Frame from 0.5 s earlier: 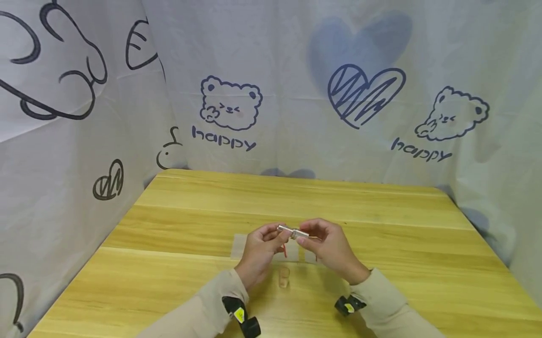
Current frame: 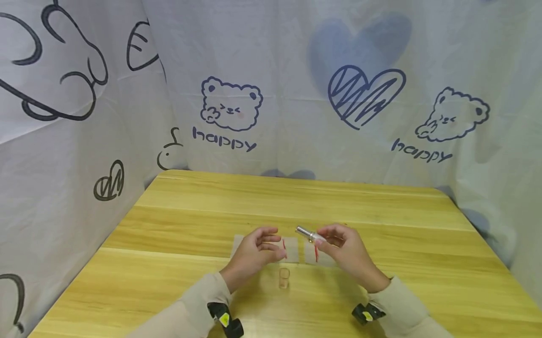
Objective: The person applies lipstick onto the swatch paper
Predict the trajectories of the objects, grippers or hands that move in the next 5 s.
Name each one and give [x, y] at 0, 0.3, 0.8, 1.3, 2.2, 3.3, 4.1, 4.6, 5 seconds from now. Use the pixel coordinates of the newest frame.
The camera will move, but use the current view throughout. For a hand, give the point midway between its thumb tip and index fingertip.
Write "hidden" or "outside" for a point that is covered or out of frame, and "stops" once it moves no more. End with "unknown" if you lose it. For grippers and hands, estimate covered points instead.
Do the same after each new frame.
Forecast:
silver lipstick tube: [312, 237] [316, 244] [317, 250] [315, 249] [311, 250] [298, 259] [298, 260] stops
clear lipstick cap: [284, 279] [284, 279] [284, 279] [285, 278] [278, 260] [281, 258] [284, 259] [286, 258] [293, 255]
left hand: [280, 235] [281, 253] [286, 271] [287, 275] [287, 257] [288, 255] [291, 258] [291, 257] [290, 246]
right hand: [311, 234] [315, 242] [314, 247] [314, 246] [311, 246] [300, 250] [300, 250] [298, 256] [295, 259]

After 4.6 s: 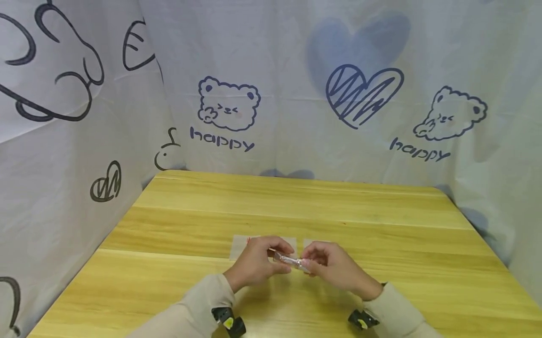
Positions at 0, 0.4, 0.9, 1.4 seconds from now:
silver lipstick tube: [297, 263] [299, 263] [323, 243] [339, 241]
clear lipstick cap: [285, 258] [291, 255] [322, 235] [342, 232]
left hand: [289, 257] [288, 246] [260, 234] [242, 241]
right hand: [297, 257] [294, 260] [316, 239] [332, 237]

